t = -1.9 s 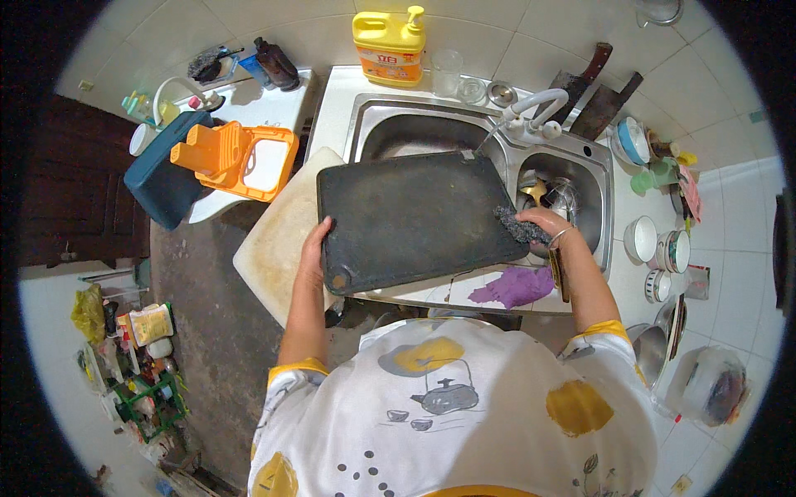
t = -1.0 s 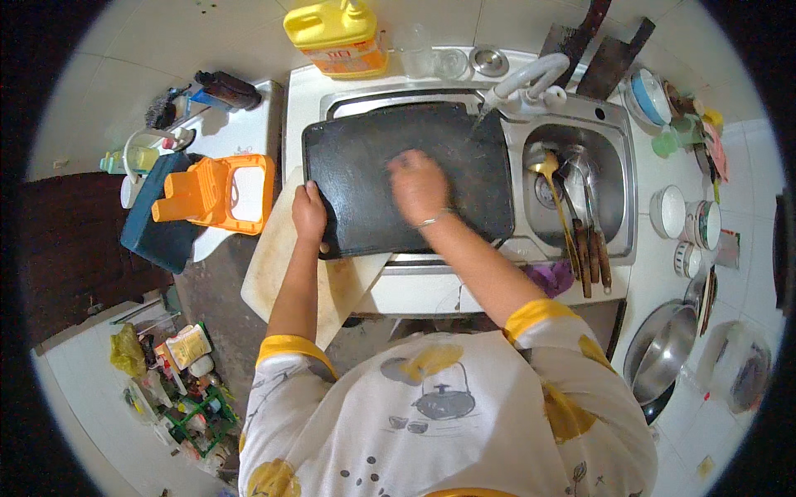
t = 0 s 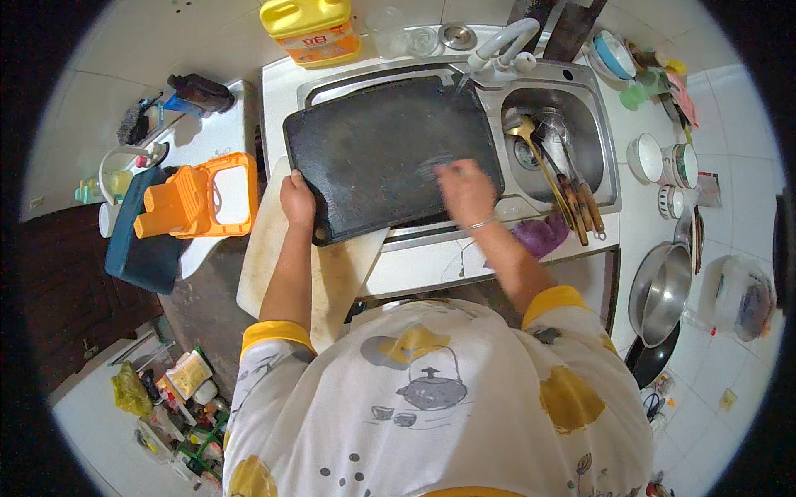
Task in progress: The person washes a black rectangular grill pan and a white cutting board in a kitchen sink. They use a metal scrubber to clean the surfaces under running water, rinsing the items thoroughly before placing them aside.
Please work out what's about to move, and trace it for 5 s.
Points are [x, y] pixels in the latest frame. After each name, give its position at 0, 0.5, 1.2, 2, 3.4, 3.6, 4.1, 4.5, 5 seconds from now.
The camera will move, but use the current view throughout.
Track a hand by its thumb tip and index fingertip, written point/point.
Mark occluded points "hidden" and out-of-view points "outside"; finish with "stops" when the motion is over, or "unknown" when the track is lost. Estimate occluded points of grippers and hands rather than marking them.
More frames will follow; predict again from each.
black rectangular grill pan: [389, 157] [389, 156] [394, 158] [397, 160] [392, 157] [396, 156] [387, 161] [380, 152] [420, 130]
steel wool scrubber: [438, 165] [483, 165] [481, 165] [359, 95] [475, 124] [417, 173] [479, 138] [482, 140] [493, 140]
left hand: [296, 170]/[300, 181] [296, 169]/[300, 180] [296, 172]/[300, 183] [300, 171]/[303, 182] [297, 171]/[302, 183] [297, 168]/[300, 180] [297, 175]/[297, 165] [295, 147]/[293, 141] [431, 126]/[400, 121]
right hand: [446, 178]/[448, 172] [478, 176]/[483, 171] [480, 167]/[480, 159] [355, 105]/[359, 106] [467, 139]/[467, 133] [436, 179]/[433, 170] [477, 127]/[481, 124] [481, 130]/[478, 130] [487, 126]/[484, 124]

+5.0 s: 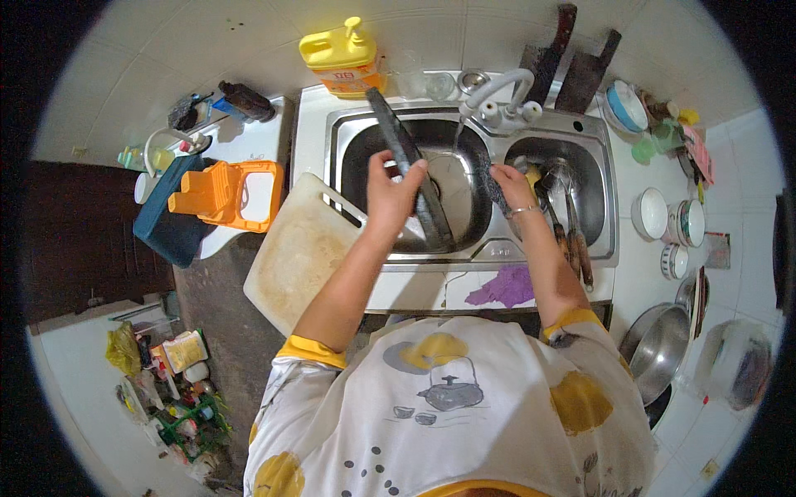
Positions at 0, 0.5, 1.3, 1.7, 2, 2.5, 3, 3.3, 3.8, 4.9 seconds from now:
black rectangular grill pan: [410, 168] [404, 161] [397, 175] [408, 172] [405, 175] [414, 176] [393, 184] [395, 187] [401, 179] [413, 174]
steel wool scrubber: [493, 184] [440, 210] [433, 136] [483, 165] [497, 146] [522, 153] [369, 135] [343, 142] [349, 134] [453, 136]
left hand: [419, 165]/[396, 158] [367, 93]/[380, 99] [319, 130]/[338, 132] [317, 133]/[337, 134] [312, 144]/[328, 148] [319, 136]/[338, 137] [322, 133]/[343, 130] [315, 131]/[348, 125] [307, 135]/[351, 125] [326, 135]/[338, 142]
right hand: [488, 169]/[488, 168] [424, 239]/[447, 192] [438, 159]/[435, 141] [492, 176]/[487, 160] [494, 134]/[492, 127] [523, 149]/[517, 134] [395, 149]/[379, 138] [365, 143]/[357, 134] [368, 141]/[363, 129] [475, 142]/[465, 135]

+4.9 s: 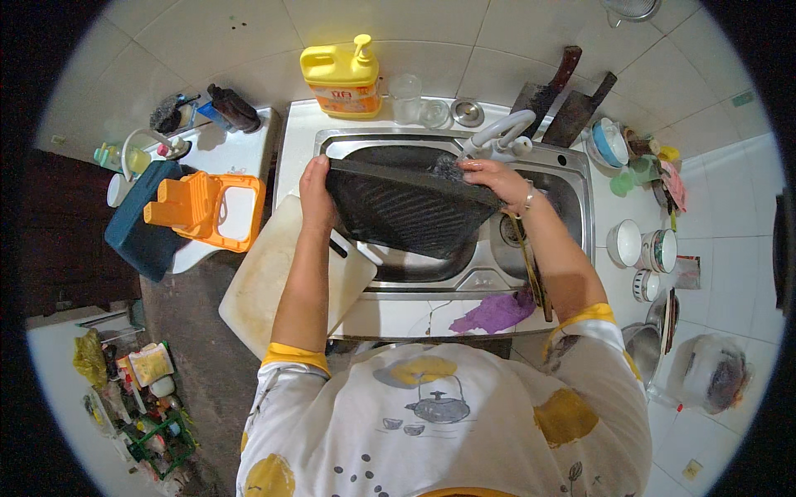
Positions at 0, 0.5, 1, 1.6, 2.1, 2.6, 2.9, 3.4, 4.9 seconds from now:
black rectangular grill pan: [408, 205] [393, 206] [401, 205] [392, 207] [410, 208] [412, 199] [374, 187] [389, 209] [381, 182]
steel wool scrubber: [448, 168] [391, 182] [451, 186] [484, 195] [414, 163] [473, 209] [464, 197] [400, 177] [399, 153]
left hand: [322, 158]/[334, 166] [307, 158]/[335, 156] [333, 148]/[347, 154] [449, 196]/[452, 171] [398, 176]/[390, 160] [361, 177]/[342, 162] [292, 182]/[279, 171] [334, 191]/[327, 181] [340, 150]/[331, 139]
right hand: [470, 176]/[459, 168] [410, 187]/[396, 174] [470, 203]/[457, 185] [490, 210]/[487, 183] [439, 187]/[436, 166] [462, 221]/[474, 195] [459, 214]/[463, 189] [407, 206]/[409, 173] [402, 172]/[403, 140]

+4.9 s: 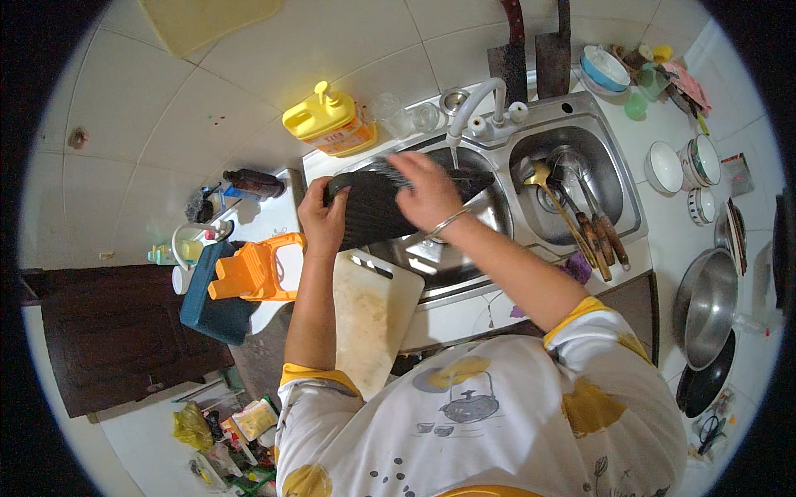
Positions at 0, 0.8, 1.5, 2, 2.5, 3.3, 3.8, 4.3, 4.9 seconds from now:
black rectangular grill pan: [392, 203] [402, 202] [414, 194] [395, 200] [418, 195] [478, 197] [440, 217] [421, 218] [419, 214]
steel wool scrubber: [396, 171] [437, 174] [372, 167] [471, 159] [543, 198] hidden hidden [405, 175] [515, 202]
left hand: [344, 188]/[333, 183] [346, 203]/[336, 195] [334, 201]/[324, 199] [324, 205]/[314, 200] [300, 199]/[293, 192] [396, 213]/[394, 199] [419, 187]/[404, 160] [378, 202]/[372, 191] [349, 217]/[346, 207]
right hand: [405, 187]/[393, 158] [448, 192]/[443, 167] [382, 209]/[376, 167] [482, 181]/[489, 152] [521, 183]/[527, 175] [548, 162]/[556, 141] [456, 183]/[454, 158] [429, 179]/[419, 166] [501, 181]/[490, 161]

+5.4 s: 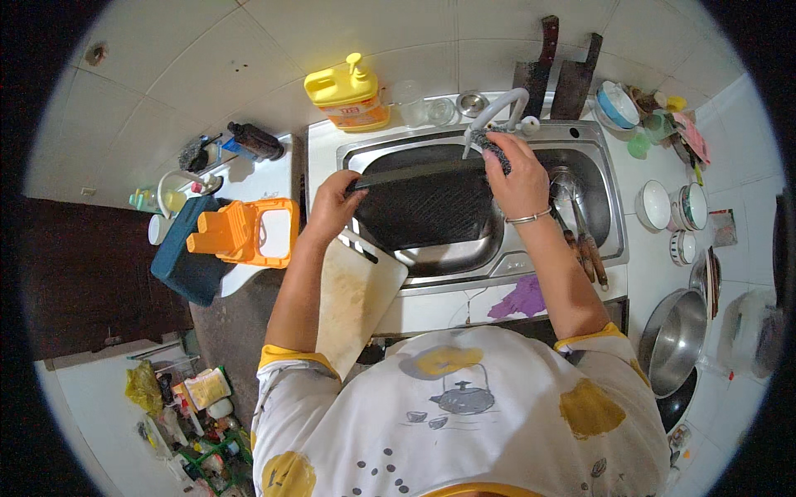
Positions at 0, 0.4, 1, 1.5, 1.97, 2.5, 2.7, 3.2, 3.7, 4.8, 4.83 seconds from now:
black rectangular grill pan: [420, 205] [447, 201] [445, 207] [424, 211] [425, 210] [426, 188] [430, 187] [438, 179] [446, 188] [421, 190] [422, 190]
steel wool scrubber: [490, 149] [387, 162] [381, 171] [468, 161] [448, 161] [504, 177] [514, 182] [510, 172] [521, 210] [403, 157] [401, 154]
left hand: [365, 192]/[361, 179] [369, 193]/[362, 181] [368, 207]/[363, 198] [370, 208]/[364, 203] [369, 210]/[362, 208] [361, 180]/[358, 174] [365, 172]/[362, 160] [376, 138]/[371, 125] [377, 162]/[378, 145] [350, 178]/[342, 174] [349, 179]/[342, 175]
right hand: [488, 155]/[492, 137] [378, 183]/[380, 179] [368, 195]/[373, 193] [461, 170]/[465, 170] [454, 177]/[446, 166] [487, 155]/[491, 141] [491, 158]/[494, 146] [496, 147]/[503, 144] [515, 187]/[519, 178] [394, 187]/[399, 145] [381, 189]/[385, 143]

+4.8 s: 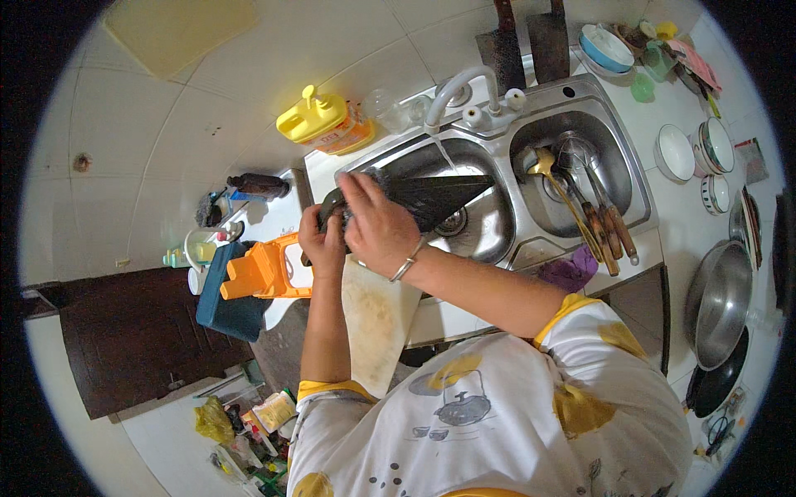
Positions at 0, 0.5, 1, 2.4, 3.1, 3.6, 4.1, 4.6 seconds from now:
black rectangular grill pan: [410, 203] [393, 204] [387, 199] [414, 200] [360, 197] [345, 208] [354, 222] [359, 237]
steel wool scrubber: [367, 181] [417, 176] [388, 182] [368, 191] hidden hidden [496, 200] [479, 192]
left hand: [335, 212]/[328, 210] [324, 206]/[319, 208] [325, 201]/[320, 205] [356, 208]/[343, 207] [267, 224]/[270, 225] [245, 237]/[247, 237] [228, 286]/[228, 271] [280, 293]/[289, 282]
right hand: [357, 220]/[346, 176] [415, 195]/[408, 167] [388, 191]/[383, 160] [382, 216]/[372, 177] [479, 124]/[476, 101] [472, 115]/[475, 103] [476, 196]/[485, 182] [450, 173]/[460, 165]

